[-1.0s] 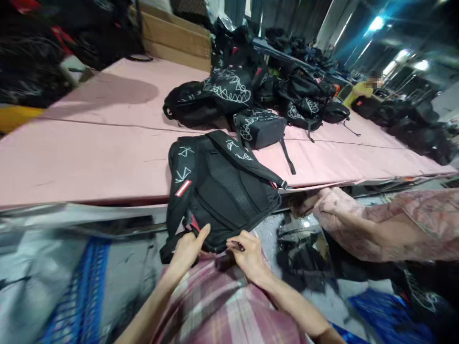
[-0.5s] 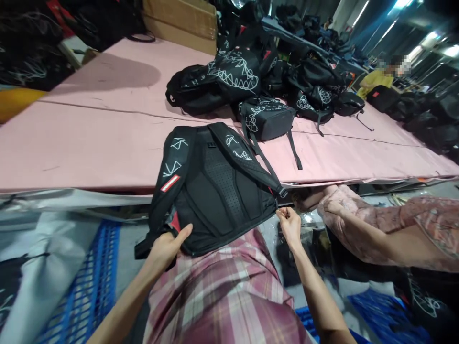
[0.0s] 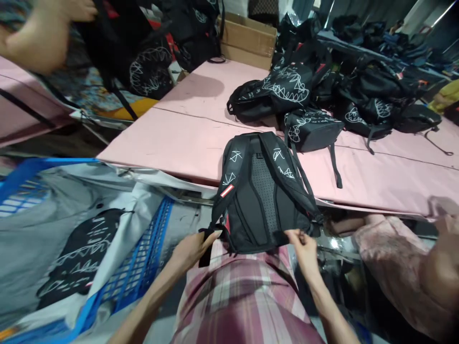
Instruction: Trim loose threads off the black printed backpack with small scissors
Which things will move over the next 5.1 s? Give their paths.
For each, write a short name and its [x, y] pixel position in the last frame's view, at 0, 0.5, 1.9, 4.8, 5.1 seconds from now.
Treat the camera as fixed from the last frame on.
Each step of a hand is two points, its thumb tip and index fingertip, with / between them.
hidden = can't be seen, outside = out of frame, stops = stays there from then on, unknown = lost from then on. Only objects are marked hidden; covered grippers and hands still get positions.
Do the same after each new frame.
black printed backpack: [262, 194] [259, 193] [252, 190] [249, 183] [246, 172]
small black thread scissors: [302, 237] [301, 236] [311, 226] hidden [278, 141]
left hand: [215, 235]/[205, 250] [240, 204]/[234, 201] [235, 200]/[237, 193] [209, 131]/[221, 135] [214, 124]/[216, 117]
right hand: [288, 233]/[283, 236] [294, 231]/[291, 232] [298, 221]/[295, 223] [286, 136]/[285, 142] [281, 139]/[276, 130]

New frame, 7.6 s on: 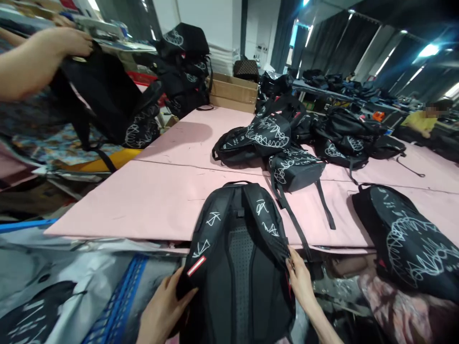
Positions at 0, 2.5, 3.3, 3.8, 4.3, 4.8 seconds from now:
black printed backpack: [240, 260] hidden hidden hidden [130, 321] [130, 321]
black printed backpack: [255, 140] [255, 140] [258, 139] [212, 192] [207, 288] [238, 290]
small black thread scissors: [291, 265] [267, 231] [283, 220] [278, 232] [270, 251] [278, 235]
right hand: [290, 256]/[289, 245] [266, 230]/[263, 229] [288, 222]/[283, 219] unknown

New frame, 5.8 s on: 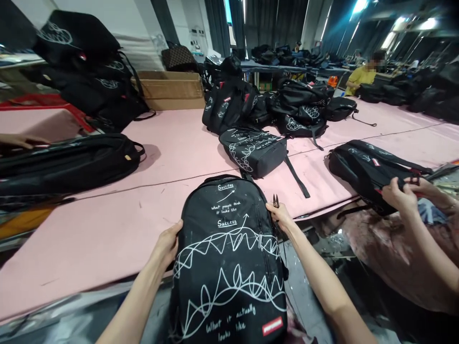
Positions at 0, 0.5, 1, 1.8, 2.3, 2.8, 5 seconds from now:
black printed backpack: [228, 266] [230, 260] [230, 264] [227, 268] [228, 270] [226, 267] [207, 279]
small black thread scissors: [275, 202] [271, 218] [265, 237] [262, 247] [276, 220] [268, 251] hidden
left hand: [185, 224]/[191, 223] [187, 226]/[191, 225] [187, 227]/[191, 224] [183, 228]/[188, 228] [183, 228]/[188, 228] [180, 231]/[179, 233] [246, 270]/[252, 248]

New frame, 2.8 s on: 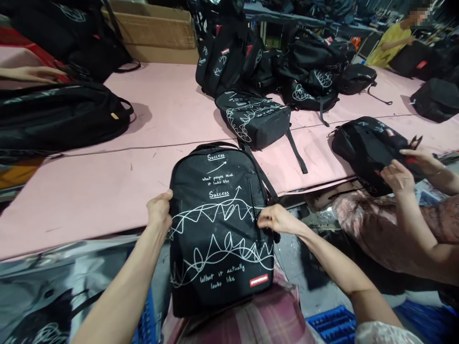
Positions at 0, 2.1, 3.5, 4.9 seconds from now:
black printed backpack: [220, 229] [204, 235] [211, 226] [218, 228]
small black thread scissors: [261, 218] hidden [271, 178] [280, 198]
left hand: [174, 194]/[173, 195] [239, 232]/[245, 214] [214, 253]/[222, 244] [261, 195]/[260, 198]

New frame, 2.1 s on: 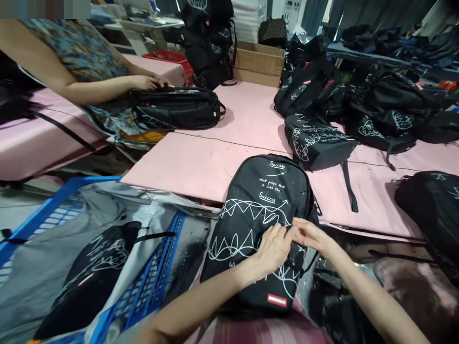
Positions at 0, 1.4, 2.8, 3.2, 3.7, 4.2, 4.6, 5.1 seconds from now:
black printed backpack: [258, 229] [265, 225] [265, 228] [263, 229] [265, 229] [270, 228] stops
small black thread scissors: hidden [319, 203] [326, 226] [317, 224] [317, 224] [330, 225] [327, 233] [315, 222]
left hand: [288, 241]/[298, 227] [263, 249]/[271, 245] [309, 216]/[306, 217] [306, 219]/[304, 220] [309, 214]/[303, 221] [309, 212]/[309, 214] [319, 215]/[313, 214] [317, 210]/[313, 213]

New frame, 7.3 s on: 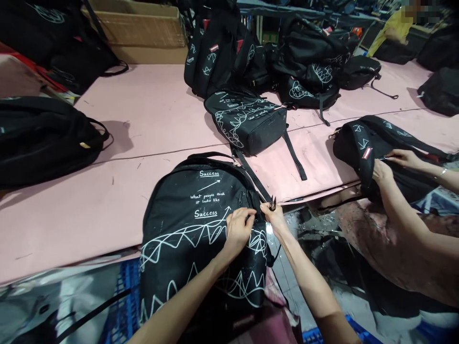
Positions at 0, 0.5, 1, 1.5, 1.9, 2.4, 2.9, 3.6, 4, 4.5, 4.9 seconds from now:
small black thread scissors: [273, 204] [264, 231] [270, 213] [267, 213] [267, 212] [265, 195] [264, 194] [257, 205] [269, 196] [259, 200] [273, 202]
left hand: [252, 215]/[256, 212] [254, 200]/[251, 202] [252, 201]/[247, 201] [251, 201]/[247, 200] [250, 201]/[247, 200] [255, 199]/[251, 200] stops
right hand: [260, 207]/[260, 209] [261, 228]/[255, 219] [266, 215]/[266, 208] [263, 215]/[263, 212] [265, 214]/[264, 211] [255, 199]/[257, 196] [255, 198]/[255, 195] [259, 200]/[253, 201] [268, 199]/[263, 198] [254, 200]/[256, 203] [266, 204]/[268, 199]

